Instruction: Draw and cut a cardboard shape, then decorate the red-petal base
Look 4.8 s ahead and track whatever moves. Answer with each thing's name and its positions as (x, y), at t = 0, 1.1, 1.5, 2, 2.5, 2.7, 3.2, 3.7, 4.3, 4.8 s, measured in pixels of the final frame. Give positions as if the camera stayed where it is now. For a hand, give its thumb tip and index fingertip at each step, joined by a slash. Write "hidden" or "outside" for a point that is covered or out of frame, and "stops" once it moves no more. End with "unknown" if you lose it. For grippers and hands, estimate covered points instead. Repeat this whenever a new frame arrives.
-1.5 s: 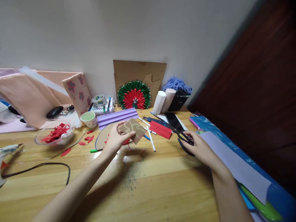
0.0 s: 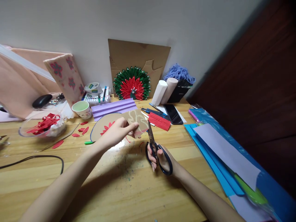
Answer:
black-handled scissors: (155, 148) (152, 154) (150, 155) (148, 159) (149, 155) (149, 156) (152, 151) stops
small cardboard piece with drawn outline: (136, 122) (134, 124) (132, 124) (132, 127) (134, 124) (129, 113) (141, 124) (141, 125) (140, 125) (137, 128)
left hand: (140, 123)/(134, 134) (136, 124)/(133, 129) (134, 125)/(130, 129) (133, 129)/(132, 130) (134, 122)/(131, 126) (129, 113)/(129, 117) (140, 124)/(139, 129) (141, 123)/(137, 129) (139, 122)/(133, 130) (136, 125)/(131, 132)
right hand: (162, 152)/(150, 154) (156, 160)/(147, 160) (153, 162)/(150, 161) (152, 167)/(146, 166) (153, 163)/(145, 163) (161, 159)/(144, 163) (164, 149)/(145, 156) (160, 149)/(147, 156) (159, 150)/(148, 154) (154, 153)/(149, 157)

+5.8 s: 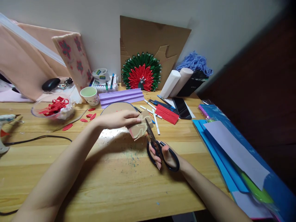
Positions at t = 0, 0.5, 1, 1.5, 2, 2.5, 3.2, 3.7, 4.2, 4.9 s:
black-handled scissors: (157, 147) (158, 143) (159, 142) (160, 145) (156, 148) (161, 140) (157, 145) (158, 143) stops
small cardboard piece with drawn outline: (141, 125) (145, 118) (150, 118) (145, 121) (141, 127) (154, 113) (149, 119) (149, 117) (149, 120) (149, 121)
left hand: (143, 122)/(134, 126) (146, 111)/(138, 119) (150, 118)/(139, 123) (144, 120)/(131, 125) (141, 127)/(131, 128) (152, 113)/(148, 124) (150, 117)/(144, 120) (151, 116)/(144, 117) (152, 120)/(146, 122) (151, 118)/(147, 121)
right hand: (166, 148)/(153, 154) (167, 141)/(154, 148) (170, 142)/(154, 147) (166, 148)/(157, 150) (161, 151)/(155, 155) (172, 138)/(156, 143) (168, 143)/(151, 150) (164, 146)/(153, 149) (164, 145)/(154, 149) (162, 144)/(154, 147)

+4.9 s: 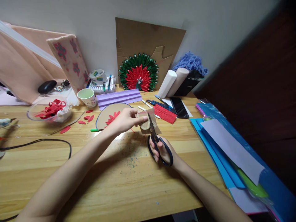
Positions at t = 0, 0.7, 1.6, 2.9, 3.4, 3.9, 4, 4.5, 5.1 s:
black-handled scissors: (156, 141) (155, 142) (157, 142) (174, 129) (170, 130) (161, 140) stops
small cardboard piece with drawn outline: (147, 121) (144, 123) (145, 129) (158, 131) (154, 125) (151, 120) stops
left hand: (149, 118)/(145, 122) (149, 120)/(141, 123) (151, 128)/(148, 129) (160, 132)/(155, 134) (152, 127)/(149, 129) (153, 120)/(148, 125) stops
right hand: (160, 144)/(152, 147) (158, 144)/(150, 149) (164, 141)/(150, 148) (164, 126)/(163, 131) (180, 129)/(159, 134) (174, 139)/(153, 144) (174, 140)/(153, 144) (171, 143)/(153, 144) (166, 142)/(152, 144)

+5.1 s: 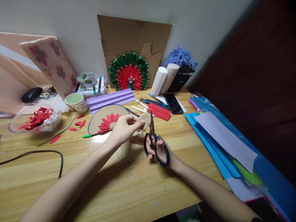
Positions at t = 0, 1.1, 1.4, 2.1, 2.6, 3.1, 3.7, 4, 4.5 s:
small cardboard piece with drawn outline: (144, 120) (140, 119) (139, 119) (138, 120) (139, 117) (139, 117) (137, 115) (135, 115) (139, 118)
left hand: (146, 121)/(142, 126) (141, 119)/(140, 122) (142, 118)/(139, 122) (140, 125)/(143, 120) (143, 119)/(142, 117) (144, 118)/(141, 118) (141, 119)/(140, 117) (139, 118)/(137, 118) (141, 122)/(138, 125)
right hand: (160, 142)/(148, 145) (164, 143)/(149, 146) (158, 145)/(149, 146) (168, 135)/(148, 145) (166, 138)/(147, 147) (163, 141)/(148, 147) (155, 146)/(150, 147) (154, 146)/(150, 147) (165, 140)/(149, 148)

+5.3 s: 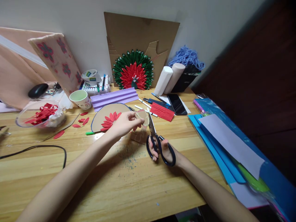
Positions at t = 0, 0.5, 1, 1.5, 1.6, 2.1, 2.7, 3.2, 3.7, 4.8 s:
black-handled scissors: (156, 141) (155, 141) (155, 141) (155, 140) (155, 140) (165, 130) (167, 132) (163, 134) (157, 143) (158, 143)
small cardboard piece with drawn outline: (142, 117) (142, 117) (143, 118) (145, 119) (145, 119) (147, 124) (150, 132) (149, 125) (143, 120) (143, 121)
left hand: (145, 121)/(142, 124) (145, 120)/(141, 124) (148, 117)/(144, 122) (151, 119)/(143, 125) (150, 119)/(142, 124) (151, 128)/(148, 125) (150, 134)/(148, 133) (152, 124)/(148, 125) (146, 119)/(142, 124) (146, 119)/(141, 125)
right hand: (166, 142)/(151, 148) (158, 144)/(151, 147) (160, 145)/(149, 147) (155, 143)/(150, 146) (154, 144)/(151, 146) (162, 126)/(155, 133) (162, 127)/(155, 136) (162, 129)/(152, 139) (168, 141)/(151, 151) (172, 140)/(153, 150)

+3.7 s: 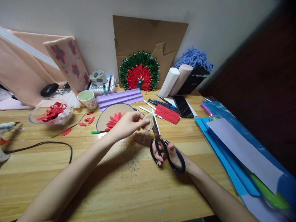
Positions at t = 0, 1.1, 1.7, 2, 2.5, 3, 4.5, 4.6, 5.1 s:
black-handled scissors: (161, 146) (163, 146) (162, 146) (161, 146) (161, 145) (160, 148) (171, 137) (165, 142) (162, 146)
small cardboard piece with drawn outline: (148, 121) (148, 122) (148, 123) (147, 123) (147, 122) (148, 125) (156, 127) (154, 125) (152, 122)
left hand: (151, 120)/(146, 126) (151, 121)/(145, 127) (152, 122)/(147, 128) (151, 121)/(145, 128) (149, 120)/(145, 127) (151, 123)/(145, 131) (159, 124)/(155, 123) (157, 121)/(152, 122) (154, 118)/(149, 121)
right hand: (173, 144)/(155, 153) (178, 143)/(156, 152) (170, 149)/(157, 153) (165, 150)/(158, 152) (163, 149)/(158, 151) (170, 152)/(155, 154) (171, 131)/(158, 139) (171, 135)/(153, 144) (173, 147)/(154, 152)

